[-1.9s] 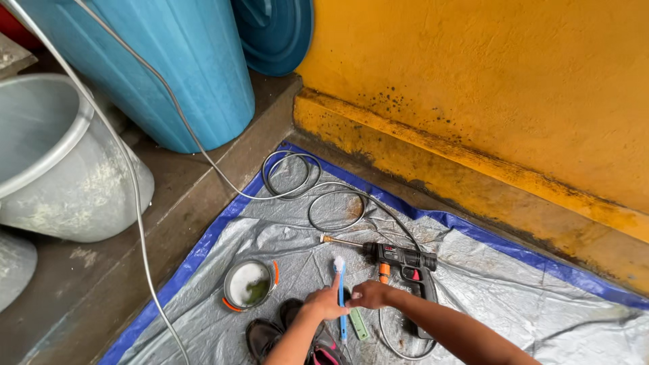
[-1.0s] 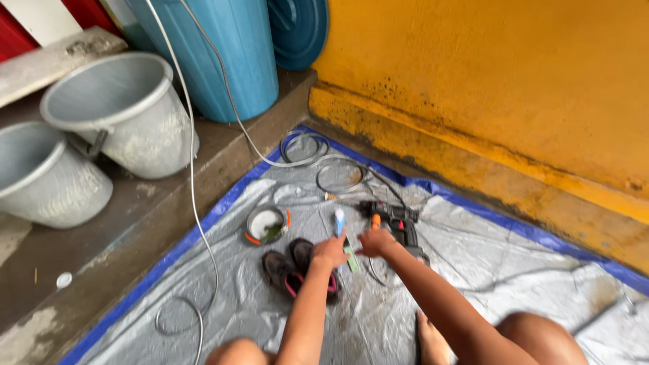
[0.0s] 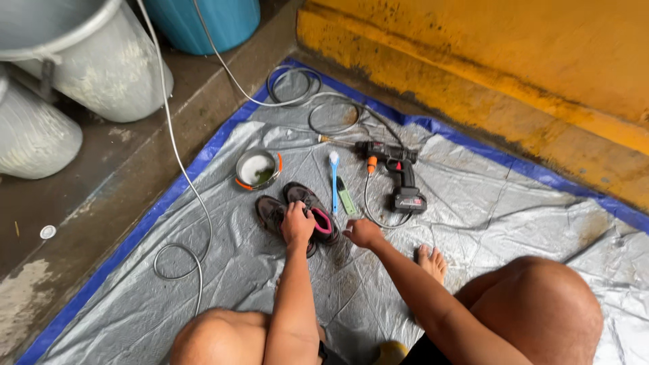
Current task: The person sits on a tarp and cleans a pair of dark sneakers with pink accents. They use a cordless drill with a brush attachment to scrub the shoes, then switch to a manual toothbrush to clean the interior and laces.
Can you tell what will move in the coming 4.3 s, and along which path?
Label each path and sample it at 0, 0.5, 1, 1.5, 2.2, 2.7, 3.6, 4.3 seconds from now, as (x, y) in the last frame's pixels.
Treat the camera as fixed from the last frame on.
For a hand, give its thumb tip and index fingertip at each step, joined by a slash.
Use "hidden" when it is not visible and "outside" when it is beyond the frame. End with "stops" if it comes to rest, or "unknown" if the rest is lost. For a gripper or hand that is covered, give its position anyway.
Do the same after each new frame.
blue long-handled brush: (334, 182) (334, 182) (335, 179) (325, 177) (317, 182) (318, 186) (329, 171) (328, 160)
green brush with black bristles: (345, 197) (349, 194) (347, 191) (338, 183) (341, 194) (348, 194) (344, 184) (334, 179)
black cordless pressure washer gun: (393, 164) (393, 164) (393, 164) (393, 164) (385, 166) (383, 170) (376, 161) (374, 167)
left hand: (308, 212)/(304, 208) (317, 211)/(315, 208) (338, 198)/(336, 194) (340, 195)/(337, 192) (347, 198)/(340, 197) (352, 196)/(346, 196) (345, 185)/(341, 186) (334, 180)/(331, 181)
right hand: (344, 231)/(347, 228) (347, 216)/(353, 210) (354, 211)/(358, 213) (340, 204)/(342, 207) (393, 187)/(398, 178) (383, 194)/(408, 184) (364, 171)/(372, 174) (371, 181)/(374, 175)

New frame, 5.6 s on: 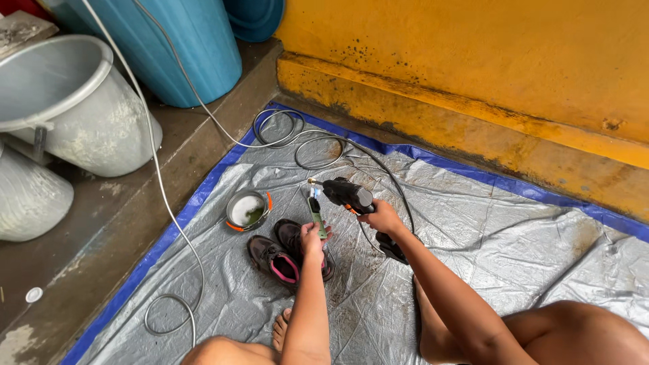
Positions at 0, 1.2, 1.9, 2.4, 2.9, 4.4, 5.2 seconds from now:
green brush with black bristles: (317, 218) (314, 226) (312, 220) (311, 217) (316, 223) (323, 223) (332, 224)
black cordless pressure washer gun: (357, 205) (351, 205) (358, 206) (369, 203) (365, 194) (389, 199) (386, 196)
left hand: (317, 219)/(313, 220) (314, 225)/(309, 219) (313, 228)/(307, 219) (311, 227)/(306, 218) (315, 226)/(312, 219) (332, 223)/(327, 221) (341, 225)/(338, 223)
right hand: (358, 219)/(361, 211) (367, 216)/(360, 205) (379, 213)/(368, 205) (387, 211)/(378, 201) (381, 208)/(376, 194) (403, 211)/(400, 200) (400, 209)/(398, 198)

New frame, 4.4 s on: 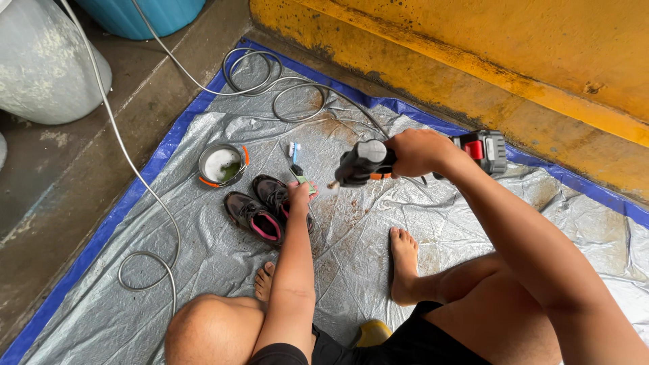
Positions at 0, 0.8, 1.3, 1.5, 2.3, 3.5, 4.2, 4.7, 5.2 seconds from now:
blue long-handled brush: (294, 161) (296, 162) (296, 161) (295, 160) (300, 168) (311, 164) (336, 155) stops
green brush with black bristles: (302, 179) (311, 181) (309, 179) (309, 178) (325, 183) (325, 172) (349, 174) stops
black cordless pressure washer gun: (377, 161) (376, 158) (383, 140) (387, 134) (383, 169) (392, 167) stops
dark sneaker with pink lining: (253, 218) (253, 218) (253, 218) (253, 218) (253, 218) (253, 218) (261, 212) (265, 213) (295, 177)
dark sneaker with pink lining: (276, 198) (276, 198) (276, 198) (276, 198) (276, 198) (276, 198) (292, 195) (294, 200) (324, 172)
left hand: (311, 179)/(305, 177) (321, 182)/(317, 179) (315, 186)/(308, 180) (316, 184)/(306, 178) (331, 190)/(320, 185) (323, 194)/(321, 185) (291, 207)/(290, 208) (298, 213)/(288, 210) (313, 191)/(305, 184)
right hand: (392, 175)/(389, 163) (391, 173)/(388, 161) (385, 154)/(390, 146) (380, 150)/(386, 147) (379, 172)/(384, 180) (323, 186)/(330, 184) (309, 213)/(311, 201) (314, 211)/(315, 210) (322, 205)/(329, 189)

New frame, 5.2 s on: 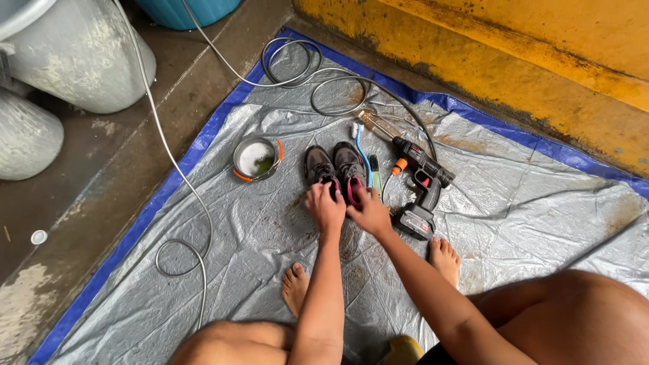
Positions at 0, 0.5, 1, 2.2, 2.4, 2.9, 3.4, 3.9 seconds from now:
dark sneaker with pink lining: (320, 174) (323, 176) (330, 180) (334, 196) stops
dark sneaker with pink lining: (351, 172) (347, 150) (341, 126) stops
right hand: (346, 207)/(355, 190) (352, 176)/(360, 176) (346, 194)/(347, 181) (341, 193)/(340, 188) (346, 189)/(341, 181) (347, 188)/(345, 187) (347, 191)/(343, 187) (339, 194)/(339, 188)

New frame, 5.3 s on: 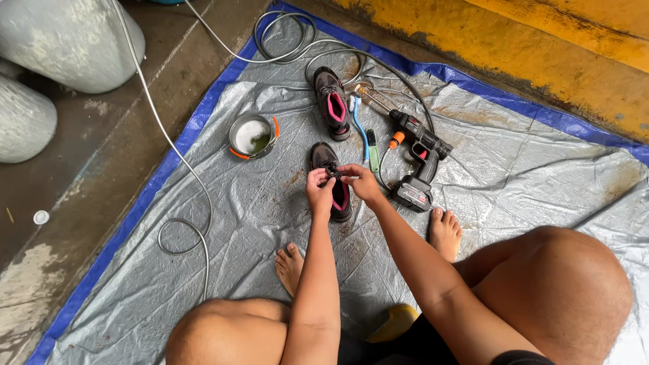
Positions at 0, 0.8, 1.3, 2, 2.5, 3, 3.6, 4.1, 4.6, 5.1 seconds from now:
left hand: (335, 178)/(325, 168) (335, 179)/(326, 170) (334, 179)/(326, 170) (340, 179)/(336, 176) (339, 178)/(336, 171) (335, 186)/(330, 184) (338, 175)/(330, 179) (339, 176)/(331, 181) (337, 176)/(330, 174) (335, 179)/(331, 172)
right hand: (340, 178)/(336, 168) (352, 170)/(351, 163) (340, 180)/(339, 176) (345, 171)/(344, 168) (338, 177)/(338, 174) (344, 173)/(340, 164) (364, 149)/(363, 149) (347, 172)/(345, 172) (387, 160)/(390, 160) (339, 176)/(337, 173)

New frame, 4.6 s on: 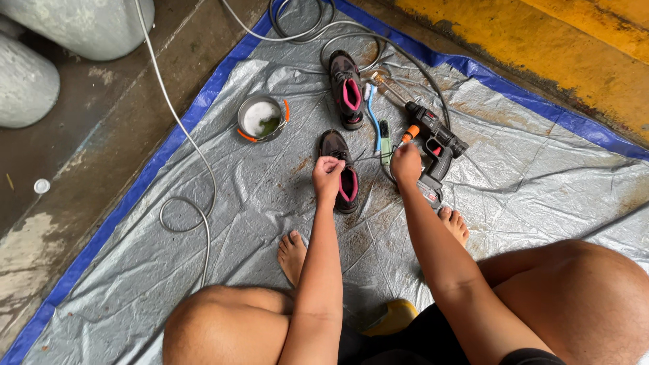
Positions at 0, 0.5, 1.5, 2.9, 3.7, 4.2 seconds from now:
left hand: (344, 163)/(337, 160) (342, 166)/(339, 158) (335, 148)/(336, 150) (341, 159)/(338, 158) (313, 130)/(320, 137) (334, 157)/(328, 148)
right hand: (397, 150)/(400, 150) (346, 163)/(345, 160) (352, 158)/(350, 156) (344, 160)/(348, 162) (352, 134)/(354, 132) (358, 117)/(358, 110)

